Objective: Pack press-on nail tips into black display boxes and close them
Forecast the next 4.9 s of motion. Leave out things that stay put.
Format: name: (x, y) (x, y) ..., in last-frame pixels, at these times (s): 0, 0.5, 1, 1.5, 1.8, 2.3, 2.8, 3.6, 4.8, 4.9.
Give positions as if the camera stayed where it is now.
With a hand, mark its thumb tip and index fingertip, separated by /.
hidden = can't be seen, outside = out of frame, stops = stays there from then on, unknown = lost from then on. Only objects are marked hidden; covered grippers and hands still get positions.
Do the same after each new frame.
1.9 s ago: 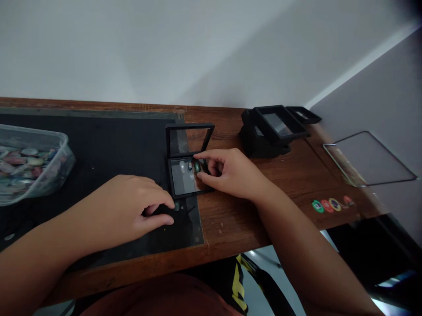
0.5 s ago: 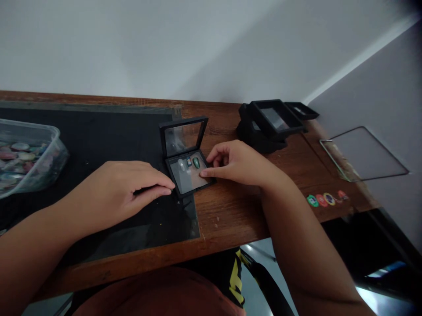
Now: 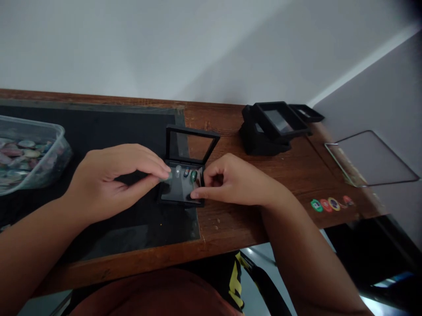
gray-green nail tip: (169, 176) (178, 196) (179, 197) (183, 202) (204, 168) (199, 173) (196, 174) (196, 174) (191, 177) (191, 177)
left hand: (161, 172)/(166, 180) (175, 187)/(172, 198) (177, 187)/(177, 196) (182, 198)/(182, 189) (177, 178)/(171, 162) (178, 177)/(179, 166) (177, 176)/(181, 162) (182, 180)/(183, 165) (38, 153)/(50, 147) (42, 166)/(54, 156)
right hand: (189, 198)/(213, 198) (183, 210)/(179, 195) (181, 216)/(179, 195) (185, 218)/(188, 202) (204, 174)/(210, 168) (200, 179)/(206, 174) (197, 180)/(200, 173) (196, 179)/(200, 172) unknown

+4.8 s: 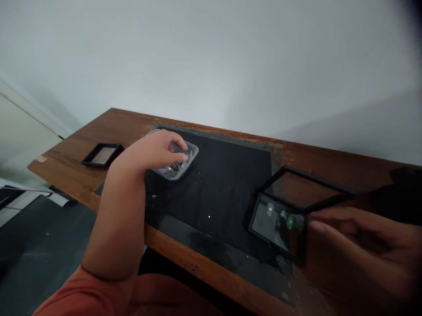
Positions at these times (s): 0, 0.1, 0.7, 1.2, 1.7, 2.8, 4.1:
translucent pink nail tip: hidden hidden (193, 144) (284, 215) (295, 231) (298, 231) (299, 234)
left hand: (184, 158)/(185, 155) (181, 166)/(183, 160) (186, 146)/(189, 148) (285, 207)/(287, 215) (291, 224)/(279, 231) (291, 226)/(288, 241) (308, 239)/(288, 247)

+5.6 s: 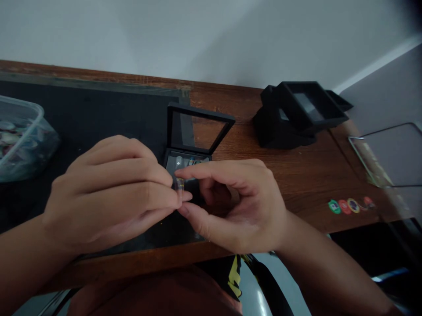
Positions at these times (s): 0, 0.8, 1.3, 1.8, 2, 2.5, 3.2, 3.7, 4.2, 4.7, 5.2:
translucent pink nail tip: (180, 191) (180, 192) (176, 199) (220, 143) (198, 156) (183, 164) (180, 162) (159, 151) (167, 159) (170, 159) (170, 161)
left hand: (181, 195)/(170, 204) (177, 206)/(164, 211) (169, 197)/(166, 217) (174, 170)/(163, 167) (171, 169)/(168, 158) (175, 175)/(184, 156) (181, 172)/(183, 164) (164, 159)/(160, 161) (166, 165)/(160, 171) (167, 166)/(163, 154) (170, 166)/(174, 158)
right hand: (181, 204)/(174, 179) (177, 207)/(175, 188) (169, 225)/(165, 188) (199, 169)/(205, 135) (195, 172)/(195, 148) (180, 186)/(178, 156) (175, 180)/(172, 155) (198, 155)/(192, 154) (215, 143)/(209, 143) (249, 134)/(250, 132) (247, 132)/(245, 137)

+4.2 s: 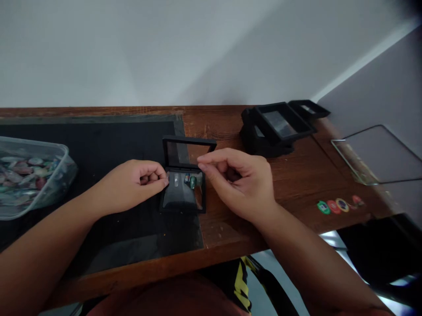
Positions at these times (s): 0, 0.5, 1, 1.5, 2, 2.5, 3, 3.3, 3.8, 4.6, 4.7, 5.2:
left hand: (166, 183)/(161, 188) (167, 183)/(163, 172) (170, 183)/(173, 175) (172, 190)/(168, 189) (171, 192)/(172, 189) (178, 186)/(177, 170) (177, 181)/(177, 173) (178, 182)/(176, 173) (173, 187)/(171, 174) (173, 192)/(174, 176) (168, 193)/(173, 173) (169, 185)/(170, 173)
right hand: (203, 164)/(198, 165) (222, 160)/(221, 161) (223, 158)/(219, 163) (208, 185)/(204, 189) (197, 188)/(198, 178) (194, 188)/(193, 175) (191, 189)/(188, 180) (190, 186)/(190, 179) (190, 191)/(189, 172) (196, 186)/(197, 180) (193, 190)/(195, 182) (198, 193)/(199, 184)

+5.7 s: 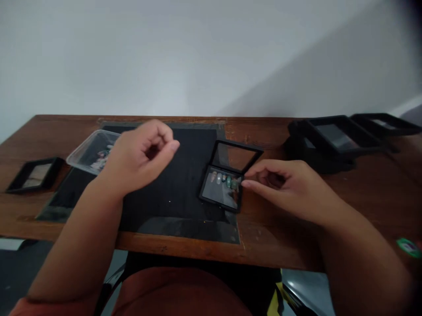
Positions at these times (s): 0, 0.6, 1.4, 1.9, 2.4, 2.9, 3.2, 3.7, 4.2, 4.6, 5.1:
silvery green nail tip: hidden hidden (146, 126) (211, 179) (224, 195) (224, 197) (224, 199) (230, 201) (227, 200) stops
left hand: (171, 142)/(165, 148) (134, 162)/(129, 157) (151, 136)/(148, 138) (212, 182)/(212, 179) (218, 193)/(222, 192) (222, 199)/(224, 198) (221, 199)/(228, 200) (226, 200)/(228, 204) (224, 196)/(230, 199) (224, 197)/(229, 196) (221, 194)/(224, 196)
right hand: (240, 182)/(245, 182) (241, 180)/(243, 178) (240, 180)/(240, 181) (234, 191)/(232, 183) (232, 199)/(225, 194) (232, 199)/(227, 200) (232, 204)/(228, 205) (232, 205)/(233, 204) (231, 209)/(231, 206) (231, 207)/(229, 206) (228, 202)/(227, 202)

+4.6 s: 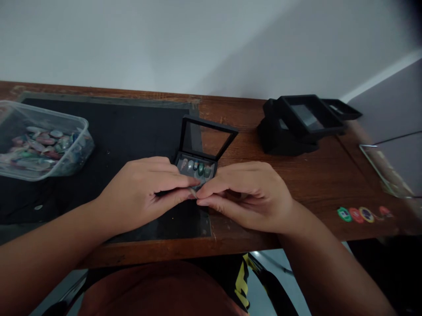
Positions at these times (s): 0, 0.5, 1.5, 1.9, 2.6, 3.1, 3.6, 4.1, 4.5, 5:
silvery green nail tip: (194, 192) (194, 190) (188, 174) (186, 174) (186, 177) (179, 175) (183, 176) (189, 177) (192, 185) (191, 188)
left hand: (193, 190)/(199, 187) (189, 186)/(193, 188) (184, 174)/(187, 174) (182, 173)/(185, 173) (182, 178)/(182, 182) (173, 175)/(178, 178) (179, 179)/(174, 182) (188, 179)/(183, 185) (191, 190)/(188, 198) (192, 195)/(185, 203)
right hand: (198, 202)/(196, 202) (196, 196)/(195, 197) (202, 187)/(207, 179) (204, 185)/(207, 178) (206, 181)/(209, 177) (208, 179)/(208, 175) (208, 180)/(210, 173) (197, 193)/(196, 186) (193, 193)/(194, 185) (192, 198)/(189, 187)

